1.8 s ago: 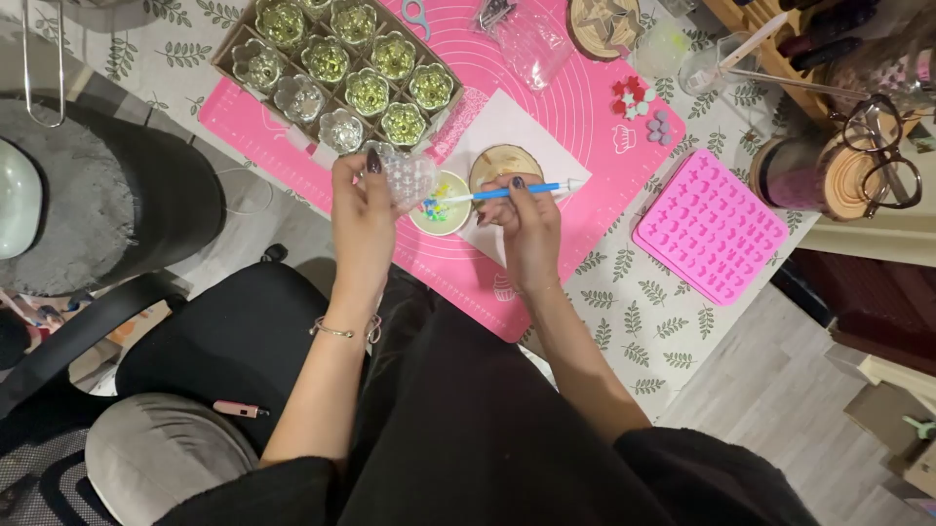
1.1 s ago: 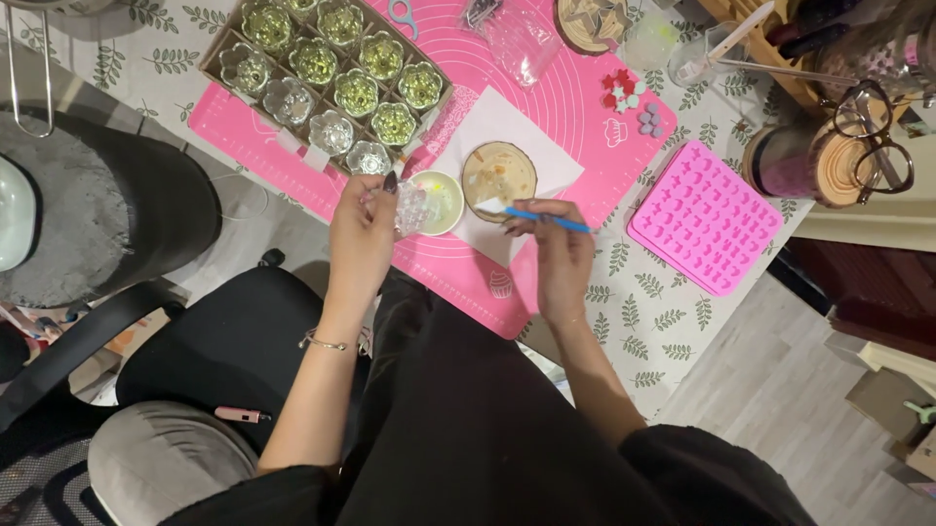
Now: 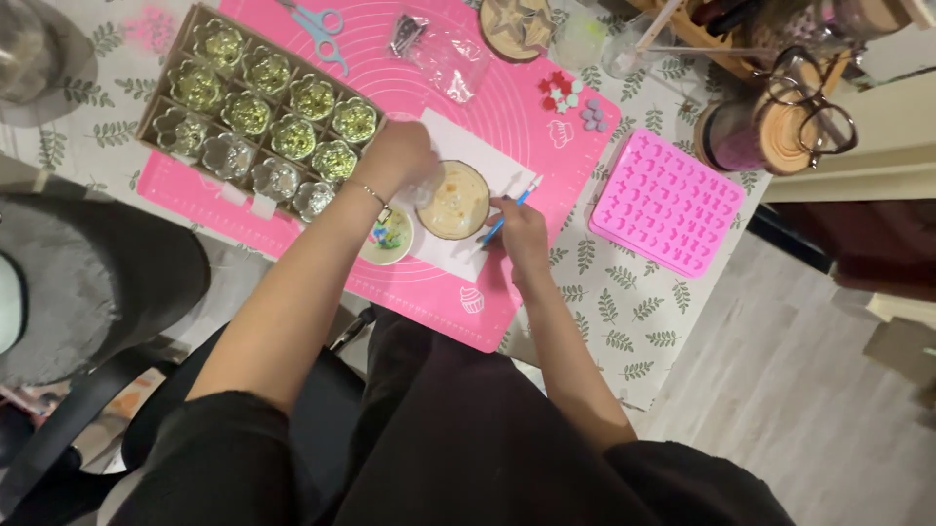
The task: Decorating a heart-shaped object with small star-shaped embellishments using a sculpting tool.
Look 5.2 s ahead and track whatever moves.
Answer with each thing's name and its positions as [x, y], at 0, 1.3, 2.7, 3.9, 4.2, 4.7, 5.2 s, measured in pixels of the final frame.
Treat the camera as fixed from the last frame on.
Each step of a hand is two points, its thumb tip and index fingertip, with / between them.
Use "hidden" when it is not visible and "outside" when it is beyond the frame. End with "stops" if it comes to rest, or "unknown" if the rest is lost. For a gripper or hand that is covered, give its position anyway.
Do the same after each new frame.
blue sculpting tool with white tips: [507, 213] [561, 211] [342, 154] [406, 163] [425, 200] [488, 221] [503, 228]
round wood slice with orange stains: [452, 200] [508, 185] [308, 197] [318, 206] [309, 208] [331, 221] [413, 148]
left hand: [434, 153]/[420, 150] [453, 158]/[445, 161] [282, 219]/[295, 199] [284, 233]/[293, 211] [267, 232]/[282, 213] [286, 235]/[302, 224] [370, 146]/[373, 126]
right hand: [504, 202]/[490, 203] [560, 192]/[552, 184] [330, 146]/[335, 156] [403, 149]/[400, 159] [433, 192]/[421, 194] [495, 218]/[480, 219] [530, 214]/[505, 220]

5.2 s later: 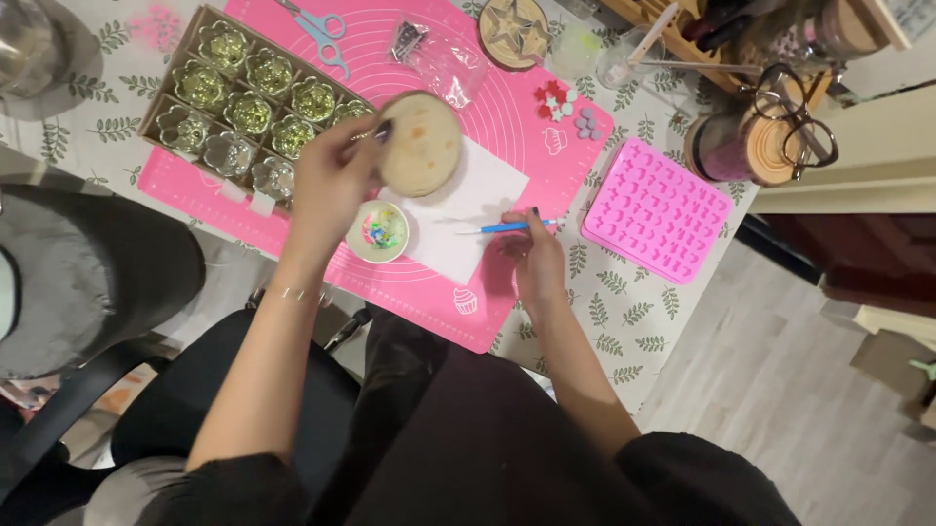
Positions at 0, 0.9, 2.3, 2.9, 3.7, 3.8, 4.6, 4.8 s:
blue sculpting tool with white tips: [506, 226] [534, 185] [527, 186] [521, 181] [509, 188] [501, 187] [495, 187] [493, 195]
round wood slice with orange stains: [417, 143] [470, 199] [472, 204] [472, 206] [468, 199] stops
left hand: [375, 142]/[379, 123] [482, 165]/[491, 163] [417, 215]/[443, 157] [419, 213]/[444, 168] [421, 213]/[435, 156] [416, 213]/[434, 152] [401, 211]/[431, 168] [401, 210]/[430, 161]
right hand: [533, 213]/[508, 219] [517, 177]/[514, 189] [514, 187]/[519, 185] [510, 184]/[513, 187] [455, 221]/[516, 186] [443, 229]/[510, 183] [435, 229]/[504, 179] [433, 234]/[501, 186]

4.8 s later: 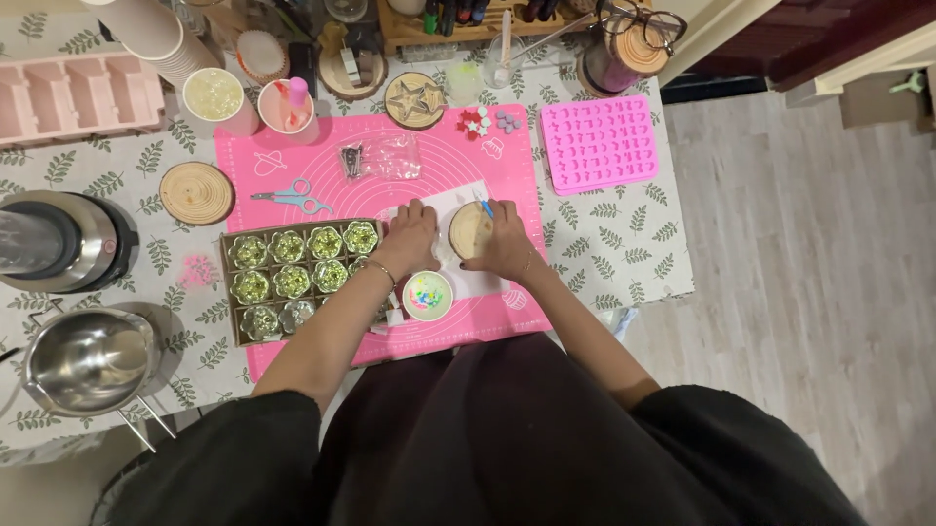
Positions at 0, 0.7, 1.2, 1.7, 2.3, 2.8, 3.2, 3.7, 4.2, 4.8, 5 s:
clear silicone mold with small star shapes: [437, 245] [437, 244] [385, 181] [405, 209] [417, 262] [406, 277] [375, 304] [370, 314] [440, 278] [476, 267] [463, 277]
blue sculpting tool with white tips: [488, 210] [491, 214] [458, 207] [511, 169] [569, 167] [548, 193] [602, 232] [476, 313] [504, 273] [531, 265] [526, 269]
round wood slice with orange stains: [474, 231] [478, 236] [453, 231] [461, 241] stops
left hand: [432, 267]/[428, 219] [435, 226]/[426, 238] [353, 182]/[373, 187] [374, 213]/[395, 205] [382, 270]/[407, 249] [354, 296]/[402, 257] [308, 331]/[362, 265] [303, 328]/[344, 265] [388, 286]/[391, 260] [426, 315]/[425, 293] [424, 315]/[423, 299]
right hand: [466, 268]/[490, 200] [468, 272]/[494, 209] [452, 269]/[460, 198] [498, 176]/[493, 176] [584, 141]/[549, 165] [521, 216]/[504, 202] [541, 236]/[536, 213] [422, 324]/[432, 283] [468, 282]/[473, 256] [500, 273]/[506, 249] [493, 276]/[496, 252]

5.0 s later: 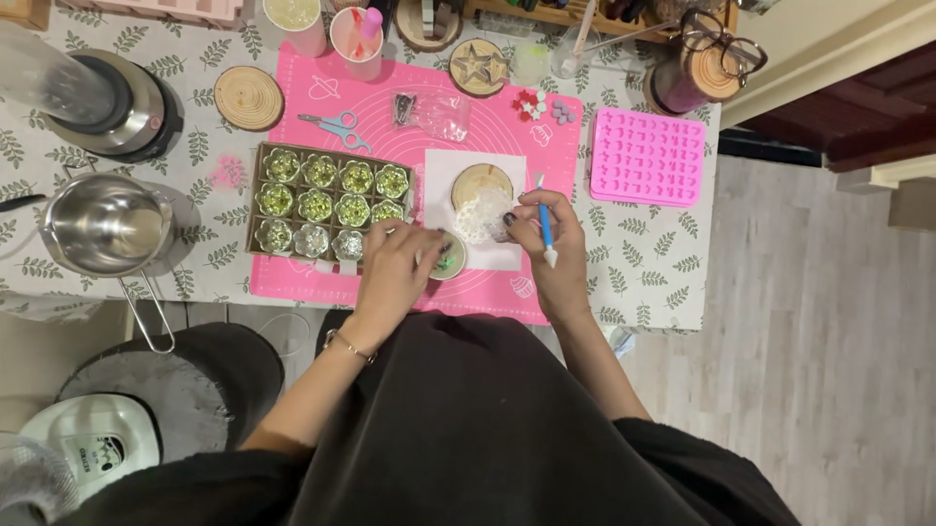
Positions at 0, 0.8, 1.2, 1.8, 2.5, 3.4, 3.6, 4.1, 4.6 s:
clear silicone mold with small star shapes: [484, 218] [408, 256] [403, 259] [411, 264] [419, 267] [422, 244] [440, 252] [451, 264] [450, 266]
blue sculpting tool with white tips: [546, 224] [565, 245] [581, 255] [562, 246] [573, 245] [648, 279] [571, 271] [522, 277] [523, 269]
left hand: [437, 251]/[440, 236] [438, 321]/[393, 193] [430, 332]/[385, 197] [437, 340]/[401, 192] [443, 348]/[418, 197] [435, 299]/[429, 188] [426, 247]/[444, 224] [434, 249]/[454, 246] [432, 252]/[452, 247]
right hand: [512, 222]/[521, 202] [512, 237]/[519, 196] [519, 262]/[541, 198] [507, 272]/[519, 199] [512, 270]/[534, 205] [564, 270]/[593, 254] [521, 262]/[538, 253] [488, 273]/[487, 260] [489, 264]/[489, 258]

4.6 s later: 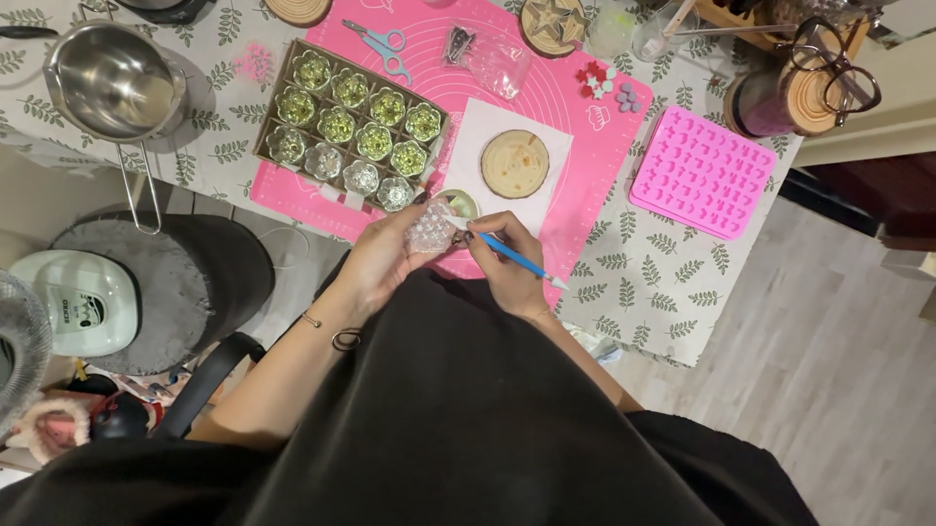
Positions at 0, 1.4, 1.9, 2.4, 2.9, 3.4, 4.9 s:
clear silicone mold with small star shapes: [431, 228] [429, 229] [427, 224] [428, 229] [427, 223] [426, 223] [375, 200]
blue sculpting tool with white tips: [507, 253] [522, 226] [532, 228] [514, 236] [525, 235] [538, 235] [617, 252]
left hand: [415, 206]/[440, 208] [424, 210]/[438, 214] [419, 208]/[433, 212] [418, 209]/[434, 214] [419, 205]/[432, 210] [418, 204]/[433, 207] [317, 190]/[381, 115]
right hand: [472, 237]/[475, 230] [489, 215]/[490, 216] [498, 216]/[499, 221] [486, 231]/[483, 223] [498, 230]/[493, 223] [508, 228]/[506, 224] [524, 209]/[532, 203]

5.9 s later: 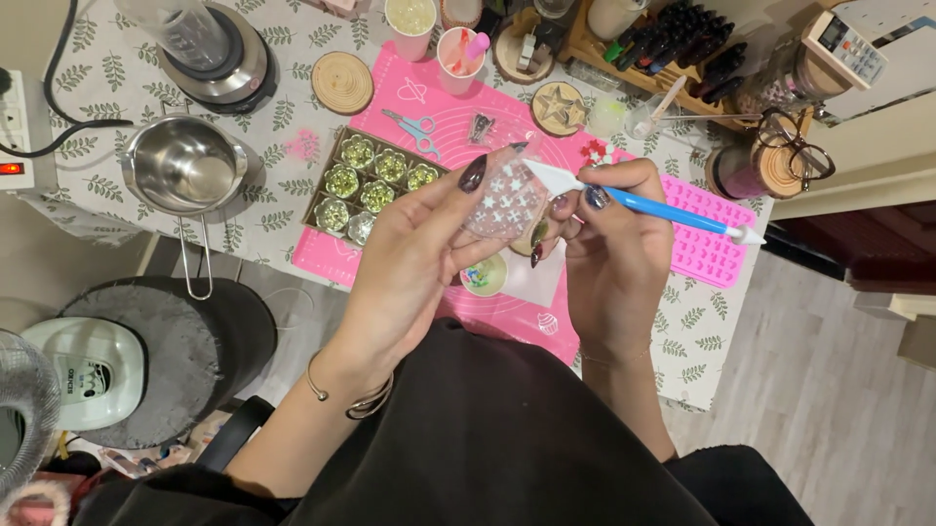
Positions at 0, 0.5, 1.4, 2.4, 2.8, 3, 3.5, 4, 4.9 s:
clear silicone mold with small star shapes: [505, 202] [479, 194] [495, 206] [492, 219] [506, 223] [510, 225] [520, 227] stops
blue sculpting tool with white tips: [646, 206] [622, 196] [646, 214] [632, 207] [643, 208] [642, 210] [660, 208] [648, 215] [642, 218]
left hand: [467, 188]/[507, 168] [447, 177]/[479, 160] [457, 197]/[489, 181] [460, 201]/[500, 192] [471, 201]/[508, 191] [476, 205]/[512, 193] [488, 202]/[527, 196] [490, 208]/[531, 203] [485, 204]/[525, 212]
right hand: [597, 195]/[594, 179] [571, 189]/[575, 171] [587, 199]/[594, 186] [577, 206]/[578, 202] [585, 203]/[588, 194] [585, 209]/[588, 200] [603, 211]/[603, 211] [580, 223]/[587, 212] [576, 242]/[575, 237]

